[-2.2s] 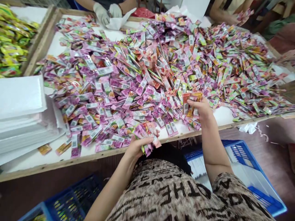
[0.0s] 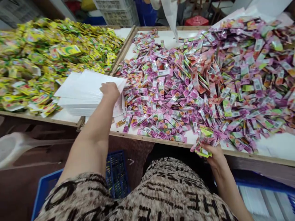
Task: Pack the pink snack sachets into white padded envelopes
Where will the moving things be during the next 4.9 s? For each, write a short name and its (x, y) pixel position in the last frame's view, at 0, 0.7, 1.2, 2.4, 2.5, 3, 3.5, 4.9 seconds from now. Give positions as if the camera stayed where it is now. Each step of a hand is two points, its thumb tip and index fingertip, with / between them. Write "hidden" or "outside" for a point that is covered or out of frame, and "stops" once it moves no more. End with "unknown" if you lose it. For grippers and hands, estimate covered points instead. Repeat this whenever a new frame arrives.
bunch of mixed snack sachets: (206, 142) (191, 119) (170, 90) (187, 135) (187, 134) (187, 138) (187, 142) (185, 150)
white padded envelope: (98, 85) (151, 116) (140, 90) (156, 123) (156, 123) (172, 104) (184, 94) (180, 117)
left hand: (121, 88)/(118, 88) (172, 117)/(170, 117) (160, 88)/(159, 89) (186, 123)/(188, 122) (188, 123)/(189, 122) (192, 130)/(192, 132) (184, 131)/(184, 123) (181, 148)/(184, 147)
right hand: (200, 144)/(202, 135) (187, 125)/(194, 116) (169, 97)/(175, 89) (193, 137)/(187, 133) (192, 137)/(187, 133) (189, 132)/(189, 130) (183, 134)/(185, 124) (180, 151)/(181, 141)

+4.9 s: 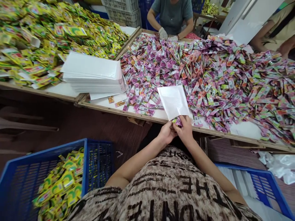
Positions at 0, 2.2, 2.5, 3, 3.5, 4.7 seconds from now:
white padded envelope: (174, 103) (174, 113) (178, 116) (175, 118) (177, 117) (179, 116)
right hand: (173, 123)/(175, 116) (183, 131)/(178, 130) (201, 127)/(200, 125) (190, 123)/(189, 120) (191, 123)/(187, 122) (216, 149)/(216, 149)

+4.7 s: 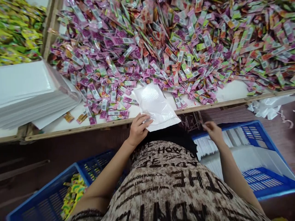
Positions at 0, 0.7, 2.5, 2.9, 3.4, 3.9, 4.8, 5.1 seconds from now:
white padded envelope: (156, 107) (148, 101) hidden hidden hidden hidden hidden hidden
bunch of mixed snack sachets: hidden hidden hidden hidden hidden (168, 88) (171, 75) (155, 93)
left hand: (147, 125)/(153, 122) (140, 115)/(140, 117) unknown
right hand: (204, 126)/(205, 125) (164, 108)/(167, 112) (233, 63)/(228, 66) (212, 80)/(212, 83) (198, 78)/(202, 83) (171, 92)/(170, 90) (167, 71)/(170, 71) (155, 91)/(156, 87)

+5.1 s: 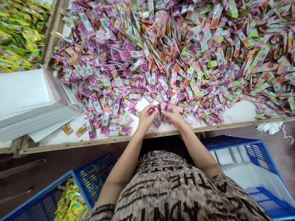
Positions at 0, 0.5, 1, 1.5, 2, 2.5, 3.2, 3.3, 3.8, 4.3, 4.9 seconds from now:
bunch of mixed snack sachets: (162, 112) (160, 121) (149, 118) (146, 120) (144, 119) (144, 120) (143, 120) (143, 121) (141, 120) (146, 121) (148, 121)
left hand: (159, 111)/(158, 108) (162, 118)/(160, 114) (158, 120)/(156, 118) (153, 119)/(150, 116) (152, 118)/(149, 116) (151, 119)/(149, 116) (150, 118)/(148, 116) (150, 118)/(148, 116) (148, 120)/(147, 115) (153, 123)/(150, 116) (153, 122)/(153, 116)
right hand: (162, 111)/(163, 105) (163, 122)/(162, 110) (170, 103)/(170, 98) (190, 74)/(196, 76) (178, 72)/(180, 69) (183, 70)/(185, 72) (162, 81)/(167, 80) (158, 71)/(162, 70) (161, 78)/(167, 77) (156, 110)/(157, 111) (155, 113)/(153, 113)

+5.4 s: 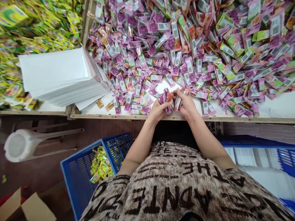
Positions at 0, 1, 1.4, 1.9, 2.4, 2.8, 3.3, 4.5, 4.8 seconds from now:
left hand: (174, 103)/(173, 97) (174, 105)/(173, 102) (174, 104)/(172, 102) (174, 104)/(173, 103) (174, 104)/(173, 104) (174, 104)/(174, 104) (174, 104)/(173, 104) (177, 111)/(173, 102) (180, 112)/(176, 102)
right hand: (176, 88)/(175, 93) (194, 93)/(191, 93) (217, 72)/(219, 70) (218, 49)/(228, 44) (258, 35)/(261, 35) (282, 22)/(284, 23) outside/(286, 15) (170, 103)/(173, 91) (173, 102)/(172, 89)

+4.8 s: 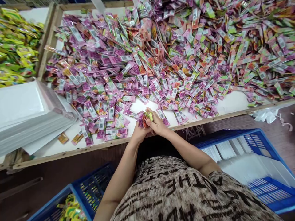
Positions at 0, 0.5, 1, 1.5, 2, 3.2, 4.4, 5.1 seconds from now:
bunch of orange snack sachets: hidden hidden (174, 81) (204, 59) (182, 65) (186, 71) (244, 75) (222, 96)
left hand: (156, 126)/(151, 118) (151, 121)/(148, 118) stops
right hand: (146, 120)/(145, 107) (167, 98)/(164, 98) (174, 82)/(173, 81) (195, 62)/(196, 60) (178, 65)/(182, 65) (182, 68)/(182, 69) (261, 60)/(249, 68) (215, 96)/(219, 91)

